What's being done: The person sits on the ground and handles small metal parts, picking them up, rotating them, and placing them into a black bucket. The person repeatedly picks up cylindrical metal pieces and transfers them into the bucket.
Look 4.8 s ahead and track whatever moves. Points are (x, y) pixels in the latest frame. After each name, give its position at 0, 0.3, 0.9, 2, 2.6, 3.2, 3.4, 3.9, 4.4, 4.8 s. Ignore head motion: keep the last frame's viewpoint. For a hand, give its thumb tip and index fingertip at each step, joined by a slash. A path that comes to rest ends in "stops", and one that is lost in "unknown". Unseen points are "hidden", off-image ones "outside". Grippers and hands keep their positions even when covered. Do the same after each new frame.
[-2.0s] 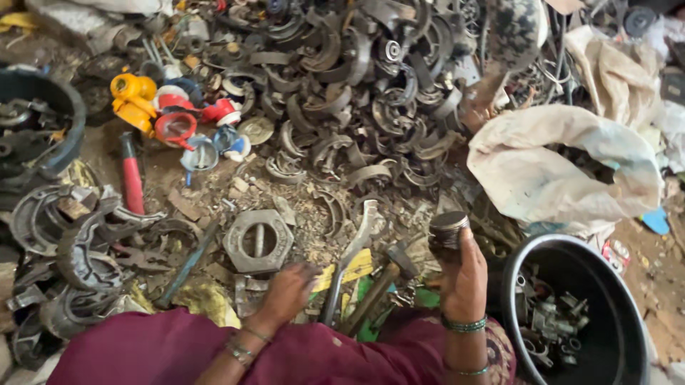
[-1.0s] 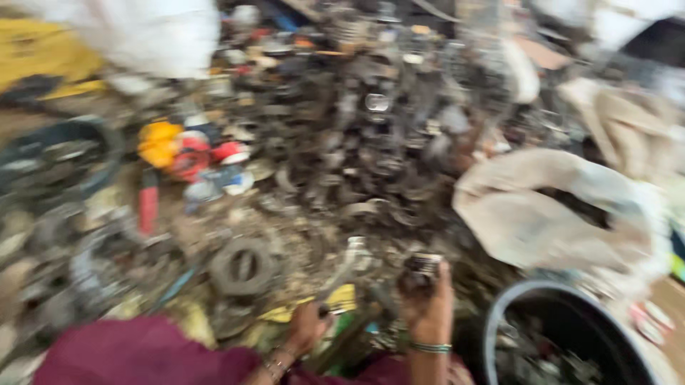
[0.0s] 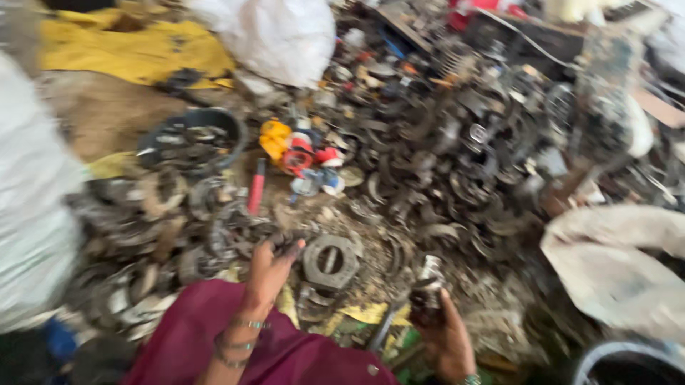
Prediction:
small grooved metal piston: (427, 304) (421, 305) (414, 316) (397, 321) (418, 311) (408, 326) (408, 328) (401, 330) (392, 334) (385, 334)
left hand: (303, 241)/(304, 234) (391, 305)/(394, 280) (414, 340)/(420, 291) (389, 338)/(397, 302) (402, 333)/(410, 305) (402, 352)/(411, 306) (400, 353)/(408, 309) (391, 355)/(393, 309) (385, 363)/(386, 309) (380, 363)/(380, 304)
right hand: (445, 294)/(423, 291) (449, 304)/(418, 297) (428, 311)/(410, 300) (409, 308)/(396, 307) (438, 300)/(415, 304) (424, 316)/(405, 304) (421, 319)/(403, 306) (409, 324)/(396, 312) (398, 326)/(388, 322) (395, 326)/(384, 317)

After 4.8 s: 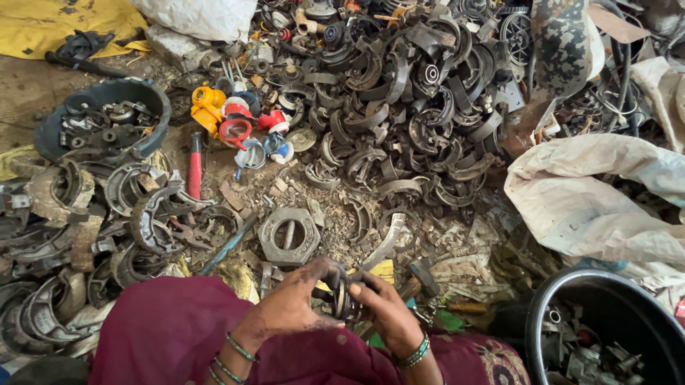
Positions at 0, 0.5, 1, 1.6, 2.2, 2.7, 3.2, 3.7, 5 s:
small grooved metal piston: (348, 297) (350, 294) (353, 298) (364, 284) (362, 280) (366, 278) (368, 279) (370, 288) (347, 320)
left hand: (343, 329)/(340, 268) (348, 325)/(342, 275) (349, 334)/(343, 274) (347, 287)/(337, 273) (334, 267)/(330, 262) (340, 274)/(341, 268) (348, 283)/(341, 282) (340, 283)/(343, 275) (306, 309)/(323, 306)
right hand: (357, 287)/(348, 278) (347, 305)/(355, 276) (346, 309)/(347, 287) (344, 297)/(364, 267) (341, 291)/(369, 260) (347, 287)/(377, 258) (347, 289)/(377, 260) (348, 292)/(379, 268) (348, 334)/(355, 330)

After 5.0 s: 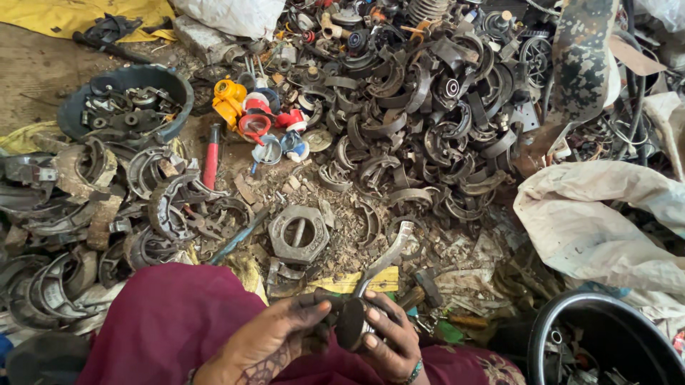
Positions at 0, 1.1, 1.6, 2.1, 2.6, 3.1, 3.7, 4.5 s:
small grooved metal piston: (358, 324) (353, 311) (356, 319) (349, 313) (341, 329) (335, 322) (343, 316) (371, 333)
left hand: (318, 310)/(334, 308) (324, 298)/(330, 293) (328, 306)/(331, 307) (318, 296)/(322, 297) (314, 315)/(321, 309) (309, 301)/(309, 292) (314, 308)/(313, 309) (346, 353)/(343, 352)
right hand: (356, 338)/(366, 335) (332, 326)/(368, 299) (335, 339)/(369, 308) (328, 337)/(361, 298) (326, 352)/(346, 316) (319, 346)/(344, 303) (332, 347)/(349, 291) (391, 320)/(360, 315)

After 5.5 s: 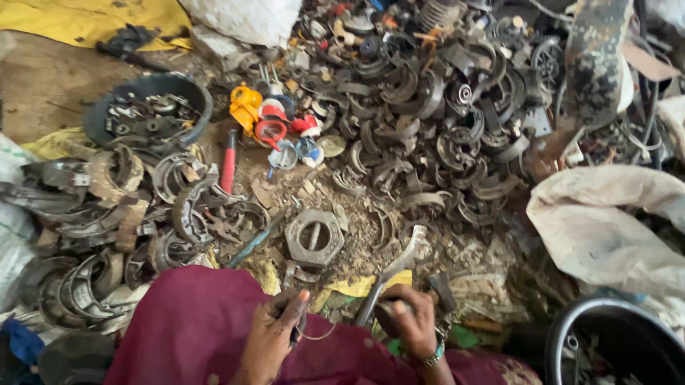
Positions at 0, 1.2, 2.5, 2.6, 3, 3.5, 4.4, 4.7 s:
small grooved metal piston: (391, 315) (384, 283) (374, 297) (374, 296) (376, 299) (367, 301) (375, 287) (370, 285)
left hand: (304, 296)/(302, 317) (374, 310)/(379, 250) (375, 312)/(372, 271) (374, 313)/(372, 271) (370, 320)/(370, 280) (364, 329)/(362, 280) (365, 289)/(361, 271) (353, 276)/(356, 274)
right hand: (394, 301)/(382, 296) (408, 278)/(383, 276) (392, 280)/(370, 286) (387, 283)/(369, 282) (388, 278)/(370, 284) (373, 289)/(364, 294) (382, 285)/(378, 271) (376, 287)/(374, 271)

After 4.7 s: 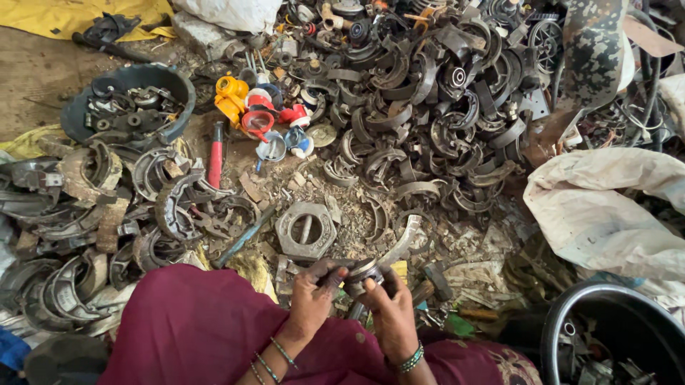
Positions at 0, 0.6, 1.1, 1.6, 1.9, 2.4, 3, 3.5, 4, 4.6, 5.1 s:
small grooved metal piston: (364, 279) (365, 277) (357, 291) (362, 295) (358, 297) (354, 298) (354, 286) (386, 268) (380, 270) (384, 279) (381, 281)
left hand: (346, 271)/(350, 268) (335, 273)/(341, 258) (330, 284)/(337, 279) (337, 293)/(341, 284) (334, 290)/(333, 285) (322, 291)/(332, 277) (340, 298)/(348, 286) (293, 283)/(306, 269) (219, 162)/(199, 145) (382, 304)/(386, 257) (383, 306)/(386, 254)
right hand: (369, 281)/(368, 265) (356, 294)/(373, 259) (359, 322)/(364, 267) (368, 320)/(362, 270) (365, 319)/(358, 274) (365, 317)/(356, 274) (363, 291)/(359, 269) (404, 258)/(384, 263) (398, 261)/(380, 263) (406, 265)/(378, 269) (405, 268)/(384, 274)

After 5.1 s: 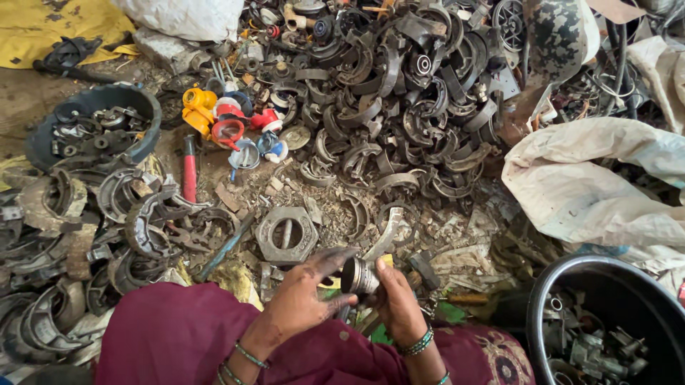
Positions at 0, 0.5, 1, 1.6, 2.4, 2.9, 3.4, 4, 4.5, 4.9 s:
small grooved metal piston: (361, 277) (352, 280) (358, 278) (350, 284) (386, 271) (371, 268) (362, 271) (359, 278) (353, 273) (348, 275)
left hand: (357, 303)/(357, 250) (350, 300)/(350, 254) (345, 302)/(357, 275) (335, 307)/(336, 281) (326, 272)/(322, 262) (125, 152)/(40, 98) (348, 301)/(356, 246) (355, 305)/(362, 257) (350, 297)/(348, 248) (343, 293)/(343, 250)
right hand: (383, 262)/(363, 270) (375, 267)/(356, 284) (378, 259)/(355, 274) (367, 263)/(350, 282) (410, 257)/(374, 259) (390, 260)/(370, 257) (376, 275)/(365, 253) (370, 293)/(360, 257) (353, 306)/(363, 254) (345, 308)/(357, 259)

